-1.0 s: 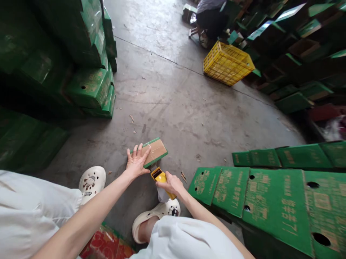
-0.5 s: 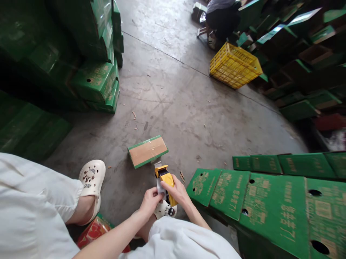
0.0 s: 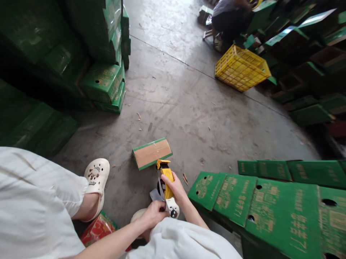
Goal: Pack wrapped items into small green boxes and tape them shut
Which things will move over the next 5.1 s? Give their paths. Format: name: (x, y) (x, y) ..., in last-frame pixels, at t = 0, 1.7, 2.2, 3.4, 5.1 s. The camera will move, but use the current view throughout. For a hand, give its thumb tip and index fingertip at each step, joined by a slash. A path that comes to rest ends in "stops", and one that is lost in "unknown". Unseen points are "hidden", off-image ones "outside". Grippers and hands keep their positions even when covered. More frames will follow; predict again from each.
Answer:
small green box with brown side: (152, 153) (157, 153) (158, 153) (149, 155) (106, 69)
orange and black tape dispenser: (165, 178) (170, 181) (178, 182) stops
white empty tape core: (157, 194) (161, 189) (158, 197) stops
left hand: (167, 214)/(169, 216) (148, 167)/(156, 149) (148, 164)/(157, 146) (155, 143)/(154, 143) (96, 76)/(97, 60)
right hand: (162, 174)/(164, 172) (167, 185)/(170, 185) (177, 186)/(181, 177) (161, 150)/(163, 141) (109, 104)/(111, 103)

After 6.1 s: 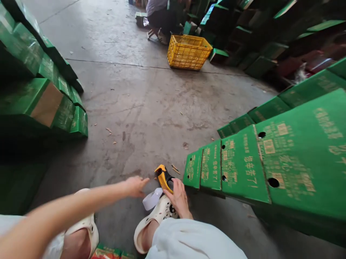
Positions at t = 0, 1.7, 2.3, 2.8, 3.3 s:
orange and black tape dispenser: (165, 179) (159, 171) (159, 171) (159, 171) (155, 168)
yellow tape roll: hidden hidden hidden (137, 177) (130, 165)
left hand: (152, 199)/(154, 183) (136, 185)/(142, 174) (138, 193)/(142, 184) (141, 179)/(145, 174) (137, 175)/(138, 171)

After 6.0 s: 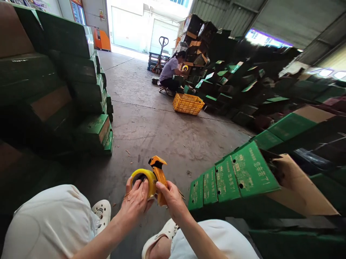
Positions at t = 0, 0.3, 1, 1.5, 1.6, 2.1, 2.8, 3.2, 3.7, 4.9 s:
orange and black tape dispenser: (158, 176) (155, 174) (160, 176) (167, 168) (167, 168) (156, 176) (153, 179) stops
yellow tape roll: (143, 185) (139, 186) (149, 192) (153, 184) (155, 187) (150, 205) (148, 205) (149, 203) stops
left hand: (151, 195)/(152, 180) (136, 173)/(136, 164) (143, 176)/(147, 171) (143, 176)/(145, 172) (145, 181)/(146, 173) (143, 188)/(149, 189) (143, 188)/(145, 190) (142, 184)/(145, 187) stops
right hand: (158, 181)/(158, 184) (159, 180)/(158, 186) (153, 193)/(158, 181) (163, 177)/(164, 174) (165, 178)/(166, 172) (158, 197)/(156, 180) (154, 194)/(154, 182) stops

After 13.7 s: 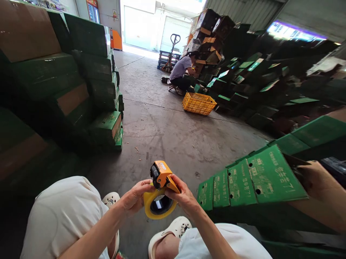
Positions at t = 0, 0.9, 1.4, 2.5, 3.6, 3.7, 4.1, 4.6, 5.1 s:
yellow tape roll: (160, 201) (160, 203) (160, 202) (167, 216) (166, 221) (167, 222) (171, 221) stops
left hand: (155, 189)/(158, 185) (155, 185)/(161, 186) (157, 191)/(160, 186) (155, 195)/(160, 194) (157, 196)/(161, 196) (156, 195)/(159, 197) (155, 197)/(161, 198) (154, 196)/(160, 193) (156, 197)/(159, 196)
right hand: (164, 191)/(163, 180) (165, 190)/(164, 180) (164, 191)/(163, 181) (168, 191)/(163, 187) (170, 192)/(164, 192) (170, 193)/(164, 192) (172, 196)/(164, 191) stops

